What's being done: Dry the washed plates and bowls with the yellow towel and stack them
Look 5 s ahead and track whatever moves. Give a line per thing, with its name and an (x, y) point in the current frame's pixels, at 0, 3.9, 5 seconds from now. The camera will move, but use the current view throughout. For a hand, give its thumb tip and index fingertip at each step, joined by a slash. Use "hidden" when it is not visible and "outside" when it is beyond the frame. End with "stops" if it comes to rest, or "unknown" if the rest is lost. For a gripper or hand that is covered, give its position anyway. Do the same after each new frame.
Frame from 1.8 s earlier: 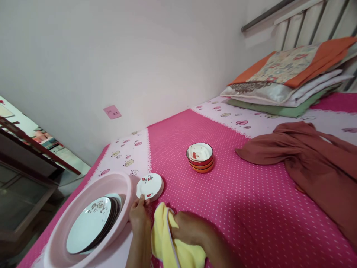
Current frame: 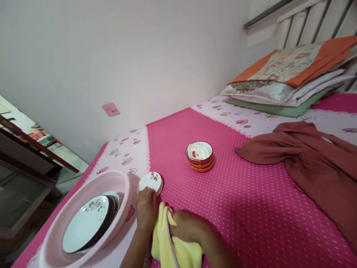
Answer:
yellow towel: (171, 243) (214, 236) (216, 219)
small white plate with red flowers: (150, 182) (144, 188) (144, 188)
left hand: (153, 192)/(156, 195) outside (84, 224)/(86, 227)
right hand: (168, 232)/(169, 226) (219, 216)/(221, 213) (94, 210)/(105, 206)

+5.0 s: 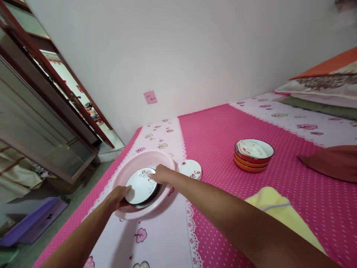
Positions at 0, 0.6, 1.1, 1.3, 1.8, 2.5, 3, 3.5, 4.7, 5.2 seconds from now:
dark-rimmed plate with brown flowers: (141, 185) (141, 184) (136, 178) (138, 170) (202, 204) stops
stack of dark-rimmed plates: (143, 191) (143, 189) (139, 184) (141, 176) (204, 209) stops
left hand: (134, 184)/(134, 188) (133, 183)/(133, 187) (128, 179)/(130, 182) (128, 170)/(133, 172) (182, 198)/(185, 202) (182, 195)/(184, 206) (181, 203)/(183, 207) (181, 202)/(184, 207) unknown
right hand: (147, 175)/(154, 175) (146, 177)/(156, 174) (145, 170)/(152, 166) (151, 161)/(155, 159) (212, 186)/(208, 184) (211, 195)/(209, 195) (227, 200)/(221, 190) (224, 203)/(218, 190) (251, 197)/(234, 216) unknown

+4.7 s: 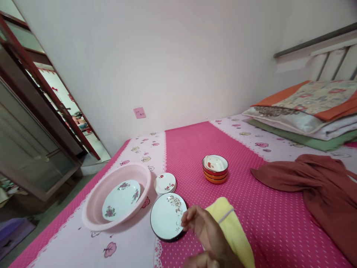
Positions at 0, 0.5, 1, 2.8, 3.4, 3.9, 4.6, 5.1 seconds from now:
yellow towel: (231, 229) (231, 229) (231, 229) hidden (198, 219) (196, 217) (193, 218) (194, 209)
dark-rimmed plate with brown flowers: (168, 215) (168, 215) (168, 215) (168, 215) (168, 216) (166, 214) (156, 211) (162, 211)

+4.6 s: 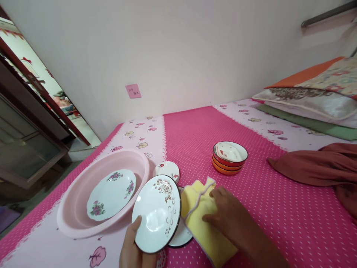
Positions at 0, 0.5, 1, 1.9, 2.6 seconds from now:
yellow towel: (205, 220) (205, 208) (227, 204) (227, 202) (216, 226)
dark-rimmed plate with brown flowers: (156, 213) (164, 213) (168, 212) (171, 214) (162, 210)
left hand: (145, 218)/(144, 202) (144, 214)/(151, 198) (148, 211)/(150, 201) (151, 211)/(153, 202) (142, 211)/(148, 202)
right hand: (207, 218)/(207, 201) (212, 213)/(203, 209) (233, 177)/(231, 196) (238, 185)/(228, 182) (216, 260)/(210, 211)

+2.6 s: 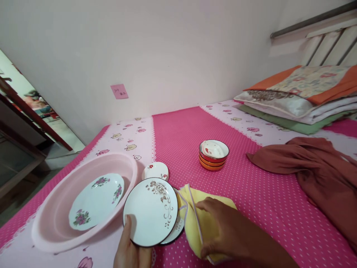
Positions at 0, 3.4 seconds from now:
yellow towel: (201, 220) (175, 200)
right hand: (201, 251)/(196, 207) (157, 230)/(145, 217)

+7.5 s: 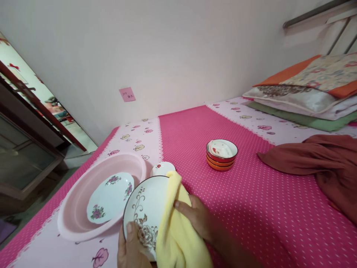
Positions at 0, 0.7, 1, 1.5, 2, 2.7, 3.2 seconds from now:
yellow towel: (178, 227) (182, 229) (179, 227) (207, 217) (198, 219) (200, 202) (205, 196)
dark-rimmed plate with brown flowers: (152, 217) (155, 221) (154, 215) (176, 201) (163, 196) (175, 199) (172, 203)
right hand: (173, 201)/(167, 200) (174, 202)/(169, 200) (175, 199)/(170, 196) (222, 265)/(211, 198) (189, 195)/(180, 193) (198, 179)/(198, 166) (179, 205)/(175, 195)

